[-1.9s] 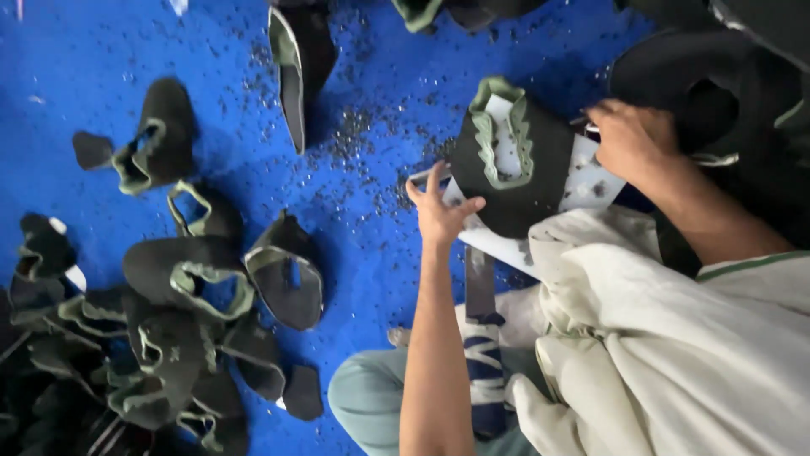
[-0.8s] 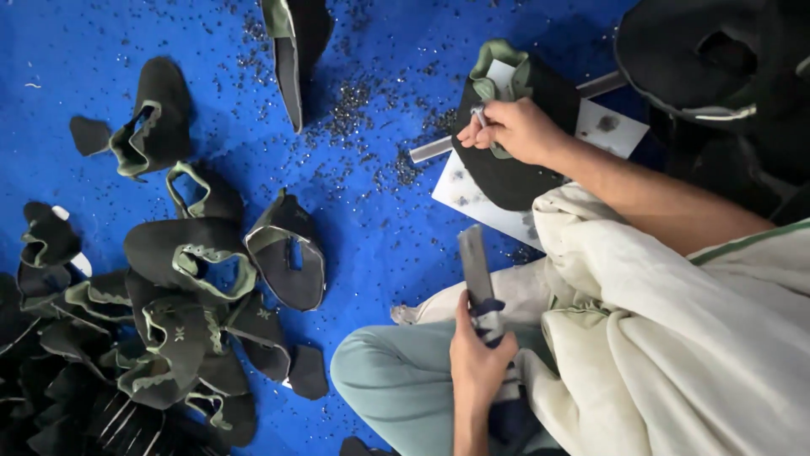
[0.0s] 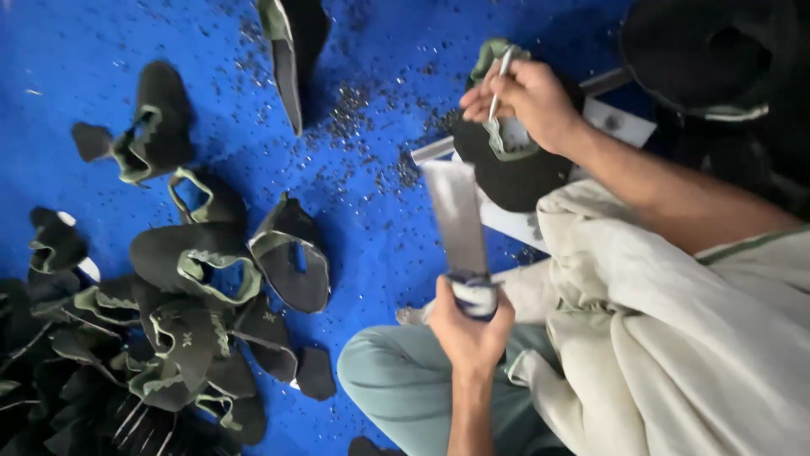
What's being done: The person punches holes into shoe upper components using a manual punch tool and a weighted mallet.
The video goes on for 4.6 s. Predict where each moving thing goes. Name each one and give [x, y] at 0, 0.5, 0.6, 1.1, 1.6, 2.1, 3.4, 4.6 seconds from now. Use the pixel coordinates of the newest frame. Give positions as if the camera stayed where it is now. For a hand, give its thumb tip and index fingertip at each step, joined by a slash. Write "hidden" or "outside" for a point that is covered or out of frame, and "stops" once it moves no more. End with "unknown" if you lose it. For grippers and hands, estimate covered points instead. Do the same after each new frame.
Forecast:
metal hole punch: [500, 84] [488, 148] [488, 115] [484, 139] [480, 86] [483, 51] [591, 61] [510, 191]
flat metal bar mallet with cloth-wrapped handle: [467, 260] [480, 235] [474, 240] [476, 228] [411, 346] [343, 301] [476, 291] [476, 291]
black shoe upper with green trim: [516, 133] [516, 133] [516, 133] [516, 133] [516, 133] [516, 133] [329, 103] [49, 173]
black shoe upper with green trim: [294, 51] [294, 51] [294, 51] [294, 51] [294, 51] [294, 51] [294, 51] [407, 228]
left hand: [500, 289]/[474, 284] [501, 253]/[477, 244] [505, 263]/[482, 256] [495, 246]/[474, 238] [473, 273]/[438, 279] [456, 294]/[409, 287] [370, 165]/[351, 173] [429, 258]/[404, 248]
right hand: [494, 80]/[488, 91] [487, 153]/[475, 143] [485, 126]/[486, 133] [477, 142]/[465, 132] [478, 95]/[468, 94] [472, 52]/[469, 67] [566, 72]/[548, 66] [506, 202]/[484, 184]

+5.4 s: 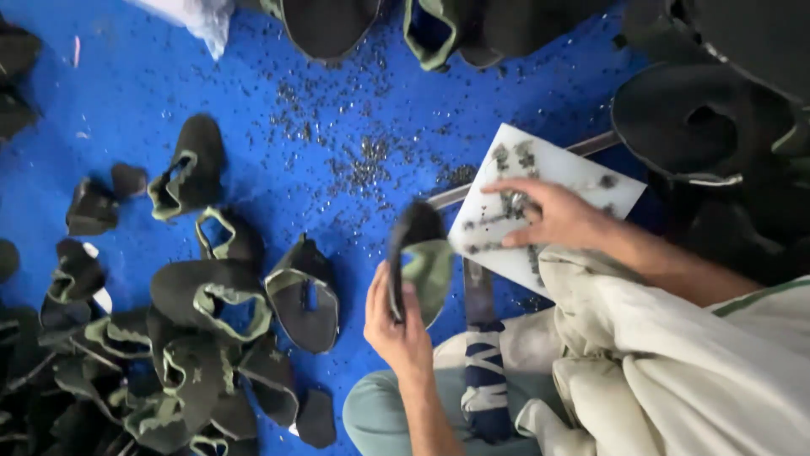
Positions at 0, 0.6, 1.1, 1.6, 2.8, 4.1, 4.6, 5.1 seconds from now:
metal hole punch: [532, 210] [533, 50] [552, 217] [554, 159] hidden [513, 161] [515, 131] [519, 110]
flat metal bar mallet with cloth-wrapped handle: [482, 336] [482, 336] [482, 336] [482, 336] [510, 274] [450, 361] [413, 393] [414, 276]
black shoe upper with green trim: [420, 263] [484, 73] [513, 175] [513, 188] stops
left hand: [403, 283]/[385, 269] [449, 117]/[447, 91] [504, 247]/[518, 212] [517, 312]/[496, 275] [527, 308]/[500, 295] [514, 291]/[480, 283] [502, 325]/[454, 328] [478, 300]/[451, 304]
right hand: [506, 241]/[491, 194] [525, 69]/[508, 33] [570, 226]/[542, 200] [550, 172]/[541, 171] [524, 207]/[505, 197] [514, 166]/[499, 161] [508, 128]/[500, 135] [513, 100]/[508, 114]

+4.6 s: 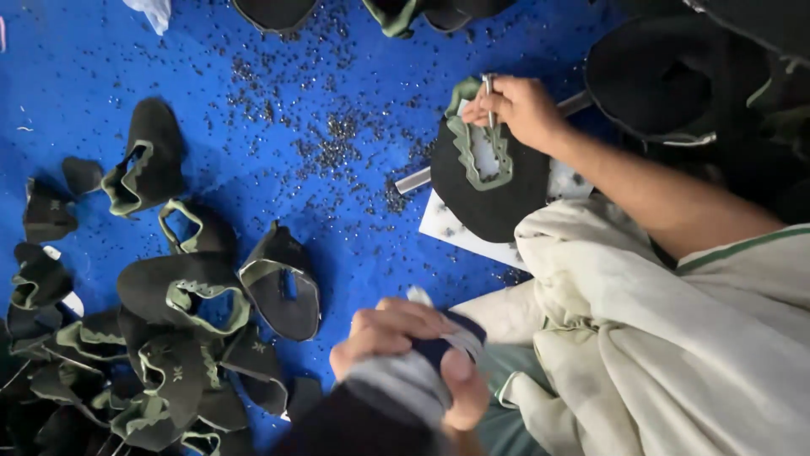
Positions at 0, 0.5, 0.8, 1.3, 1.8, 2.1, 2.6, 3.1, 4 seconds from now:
metal hole punch: [490, 101] [493, 78] [473, 110] [504, 183] hidden hidden hidden [509, 241] [496, 242]
flat metal bar mallet with cloth-wrapped handle: [386, 399] [389, 265] [433, 249] [452, 319] [452, 297] stops
left hand: [480, 313]/[430, 319] [458, 284]/[430, 289] [471, 231]/[456, 233] [474, 341]/[438, 330] [510, 260]/[467, 237] [517, 224]/[468, 186] [490, 316]/[437, 285] [489, 324]/[440, 294] [479, 318]/[435, 293]
right hand: [482, 98]/[475, 107] [486, 68]/[481, 83] [469, 120]/[460, 110] [498, 180]/[491, 195] [529, 178]/[523, 191] [573, 129]/[565, 145] [528, 232]/[526, 234] [512, 261]/[530, 257] [495, 248]/[498, 256]

